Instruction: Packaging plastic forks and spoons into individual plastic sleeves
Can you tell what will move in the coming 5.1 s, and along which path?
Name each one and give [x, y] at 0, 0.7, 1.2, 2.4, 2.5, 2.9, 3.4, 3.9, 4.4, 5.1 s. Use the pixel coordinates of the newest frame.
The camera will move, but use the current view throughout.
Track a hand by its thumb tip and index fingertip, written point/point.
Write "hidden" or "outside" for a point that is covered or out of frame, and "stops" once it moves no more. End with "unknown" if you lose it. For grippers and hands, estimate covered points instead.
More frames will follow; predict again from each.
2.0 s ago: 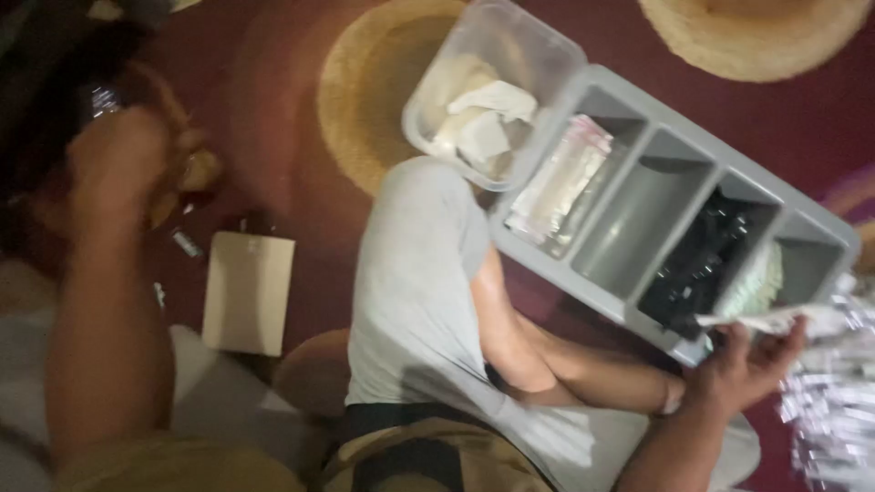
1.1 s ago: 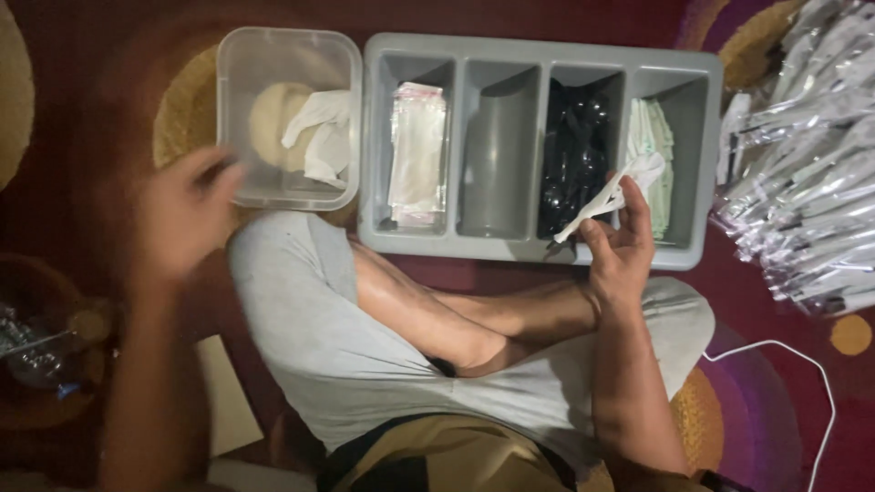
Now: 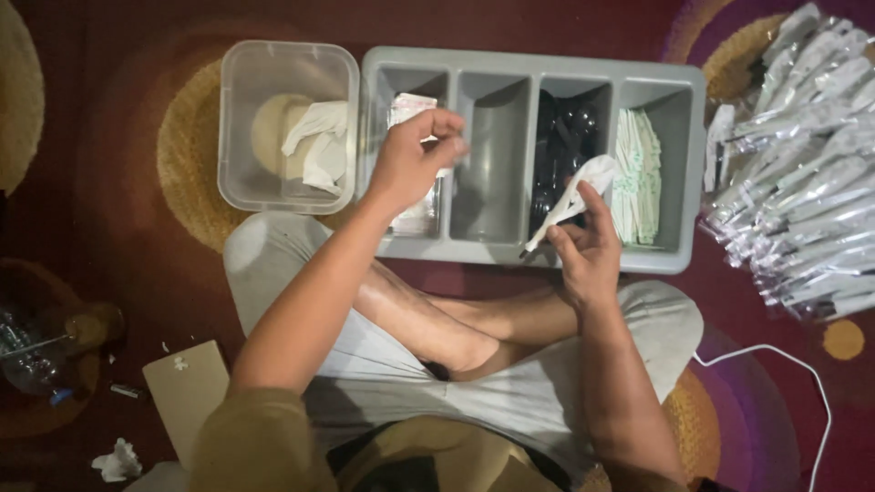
napkin-wrapped black utensil: [570, 202] [528, 221] [581, 192] [490, 249] [490, 250] [489, 251] [491, 249] [499, 247] [492, 257] [489, 252]
clear plastic sleeve: [427, 153] [483, 207] [514, 234] [472, 184] [474, 184] [474, 183] [485, 185] [486, 205] [470, 193] [477, 187]
left hand: [457, 141]/[457, 124] [487, 181]/[492, 173] [523, 254]/[523, 235] [480, 189]/[471, 176] [480, 189]/[470, 175] [481, 187]/[470, 174] [490, 202]/[485, 186] [494, 225]/[491, 202] [470, 184]/[463, 170] [485, 193]/[475, 178]
right hand: [551, 230]/[587, 185] [508, 257]/[540, 205] [563, 210]/[603, 173] [491, 281]/[486, 237] [492, 280]/[487, 236] [491, 282]/[485, 237] [492, 281]/[486, 236] [498, 280]/[494, 234] [499, 289]/[487, 246] [494, 285]/[483, 244]

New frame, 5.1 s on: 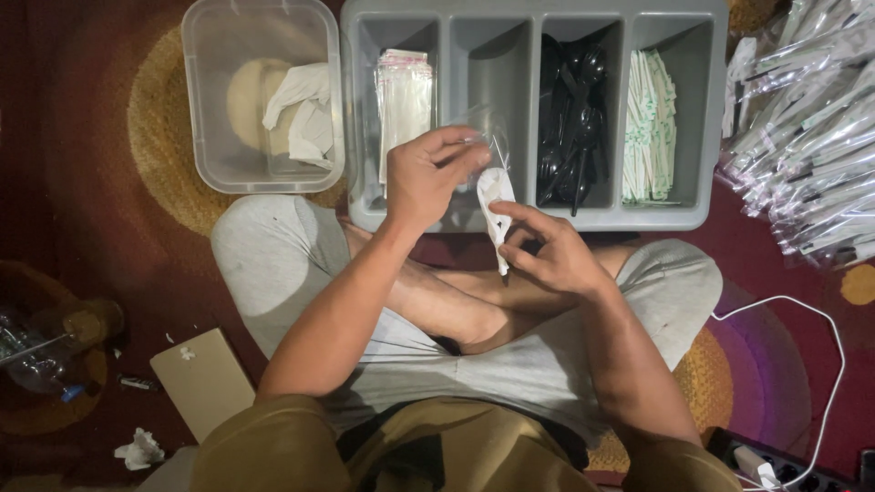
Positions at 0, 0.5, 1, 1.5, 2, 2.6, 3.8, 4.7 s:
napkin-wrapped black utensil: [498, 219] [499, 218] [506, 212] [511, 194] [499, 183] [483, 162] [477, 148] [484, 155]
clear plastic sleeve: [481, 148] [481, 142] [495, 167] [501, 154] [490, 157] [474, 128] [454, 106] [457, 112]
green and white toothpick packet: hidden hidden hidden hidden hidden hidden [711, 166] [507, 195]
left hand: [491, 154]/[478, 137] [494, 158]/[481, 137] [500, 187]/[496, 159] [496, 209]/[498, 170] [520, 199]/[505, 185] [512, 172]/[487, 173] [501, 158]/[478, 160] [509, 164]/[490, 158]
right hand: [505, 253]/[490, 210] [505, 251]/[493, 206] [509, 245]/[503, 206] [518, 229]/[547, 170] [508, 225]/[541, 166] [628, 179]/[636, 162] [697, 154]/[709, 149] [507, 211]/[514, 204]

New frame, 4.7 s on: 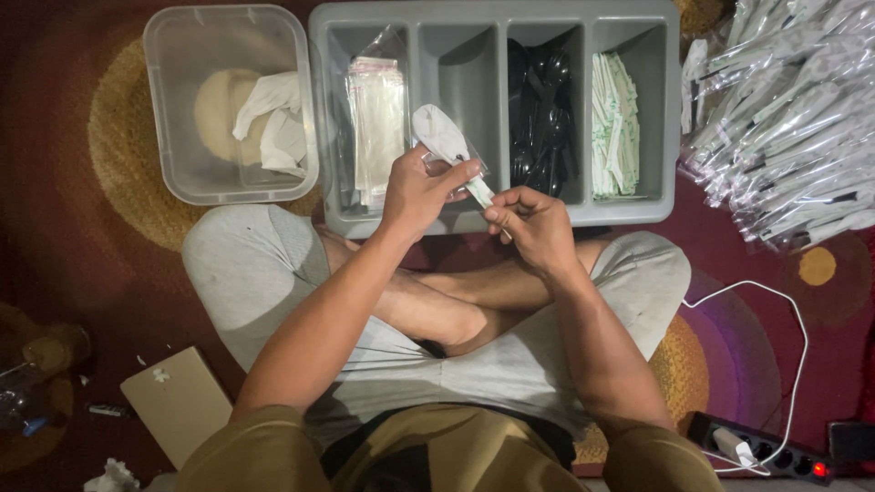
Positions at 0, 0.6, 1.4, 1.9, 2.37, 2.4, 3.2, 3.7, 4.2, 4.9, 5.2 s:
napkin-wrapped black utensil: [458, 157] [459, 155] [448, 143] [445, 128] [449, 130] [449, 130] [451, 125] [443, 131] [442, 133] stops
clear plastic sleeve: [429, 116] [433, 125] [420, 116] [434, 118] [439, 127] [440, 127] [449, 129] [443, 136] [442, 139] stops
green and white toothpick packet: [483, 195] [482, 183] [482, 180] [474, 168] [474, 173] [474, 173] [467, 163] [458, 163] [453, 168] [449, 171] [453, 175]
left hand: [482, 165]/[464, 160] [488, 173]/[466, 163] [477, 158]/[459, 155] [490, 176]/[469, 172] [489, 178]/[461, 179] [492, 179]/[462, 179] [491, 189]/[475, 186] [480, 164]/[468, 182] [469, 154]/[452, 141] [463, 158]/[445, 150] [467, 155]/[448, 148]
right hand: [483, 212]/[490, 205] [485, 202]/[494, 197] [495, 198]/[500, 187] [483, 199]/[490, 188] [487, 204]/[501, 191] [487, 203]/[501, 191] [484, 198]/[493, 187] [486, 196]/[493, 190] [478, 199]/[486, 201] [494, 203]/[493, 195] [483, 206]/[488, 196]

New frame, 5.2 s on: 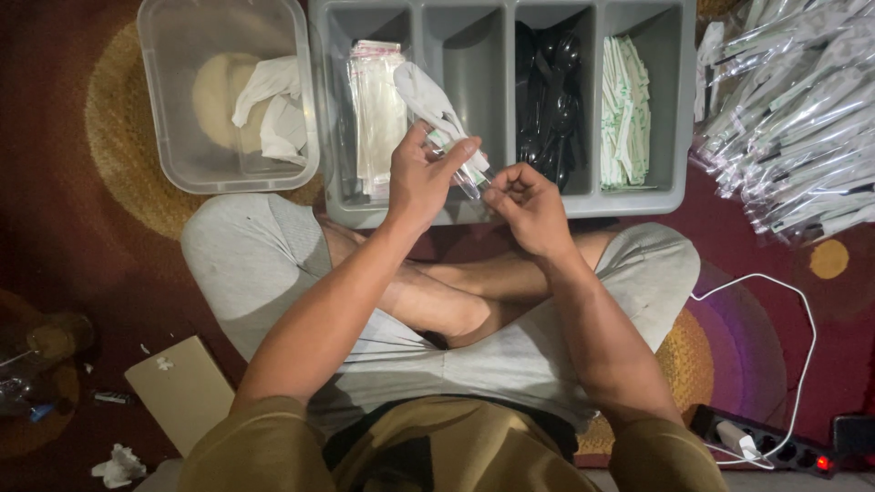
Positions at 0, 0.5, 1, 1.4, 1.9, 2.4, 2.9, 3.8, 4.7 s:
napkin-wrapped black utensil: [442, 123] [506, 189] [517, 173] [694, 46] [855, 25] hidden hidden hidden hidden
clear plastic sleeve: [444, 130] [502, 197] [510, 183] [679, 59] [847, 28] hidden hidden hidden hidden
green and white toothpick packet: [457, 163] [489, 223] [495, 189] [666, 58] hidden hidden hidden hidden hidden
white paper napkin: [283, 130] [283, 130] [283, 130] [283, 130] [286, 125] [289, 121] [291, 118] [450, 185] [494, 191]
left hand: [472, 142]/[453, 134] [514, 228]/[500, 185] [510, 216]/[502, 196] [677, 100]/[665, 77] [871, 58]/[816, 19] [398, 66]/[388, 56] [272, 117]/[262, 115] [429, 196]/[421, 177] [454, 191]/[449, 179]
right hand: [488, 195]/[493, 185] [513, 182]/[506, 169] [521, 166]/[534, 154] [542, 207]/[538, 184] [519, 244]/[514, 240] [520, 225]/[509, 201] [495, 196]/[494, 184] [476, 231]/[478, 154] [555, 152]/[563, 153]

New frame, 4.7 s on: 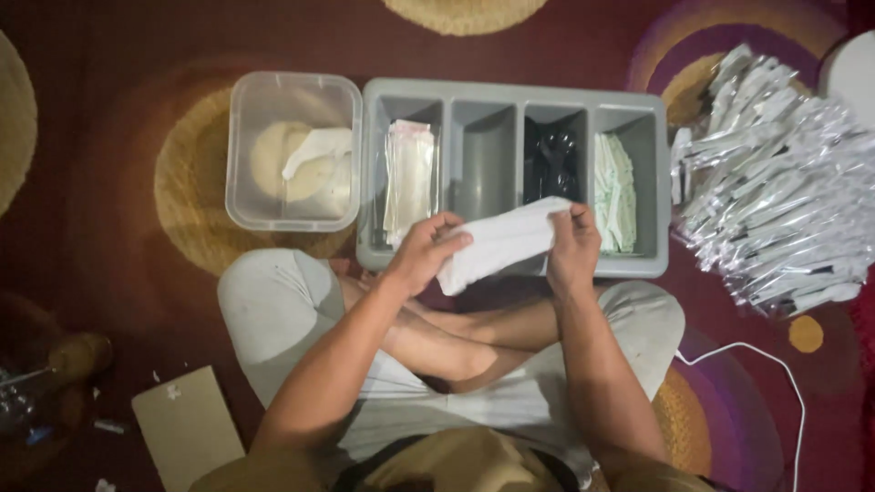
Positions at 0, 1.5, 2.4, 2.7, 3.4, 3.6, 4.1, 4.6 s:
white paper napkin: [503, 242] [511, 245] [698, 217] [682, 215] [620, 203] [560, 204] [526, 224] [526, 227]
black plastic spork: hidden hidden hidden hidden [554, 233] [550, 237] [521, 255] [516, 251]
left hand: [470, 237]/[466, 228] [488, 275]/[485, 267] [547, 203]/[538, 202] [560, 186]/[545, 183] [556, 236]/[540, 226] [536, 268]/[528, 257] [493, 244]/[480, 224] [526, 279]/[502, 258]
right hand: [557, 211]/[564, 212] [524, 240]/[537, 213] [686, 229]/[734, 210] [683, 227]/[713, 210] [637, 224]/[629, 189] [581, 229]/[583, 196] [526, 240]/[545, 202] [523, 243]/[543, 203]

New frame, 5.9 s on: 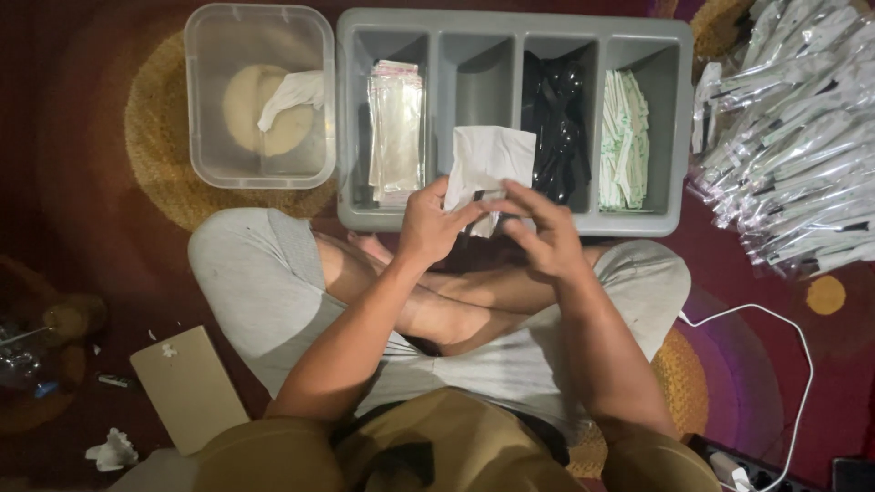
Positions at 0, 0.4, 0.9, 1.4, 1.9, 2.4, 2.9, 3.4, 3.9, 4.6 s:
white paper napkin: [489, 171] [493, 176] [502, 182] [502, 185] [490, 192] [486, 195] [489, 197] [480, 197] [474, 204] [470, 207]
black plastic spork: [477, 212] [482, 213] [486, 216] [489, 218] [482, 226] [476, 240] stops
left hand: [488, 202]/[473, 195] [495, 211]/[479, 202] [498, 216]/[480, 207] [500, 224]/[479, 196] [469, 172]/[456, 152] [456, 172]/[451, 164] [474, 190]/[481, 185] [467, 185]/[447, 153] [466, 189]/[462, 171] [467, 177]/[463, 171]
right hand: [506, 224]/[503, 182] [530, 221]/[518, 175] [504, 218]/[494, 169] [492, 229]/[491, 184] [473, 225]/[470, 201] [471, 229]/[475, 219] [468, 235]/[473, 229] [477, 228]/[491, 183] [471, 233]/[487, 172] [468, 233]/[478, 192]

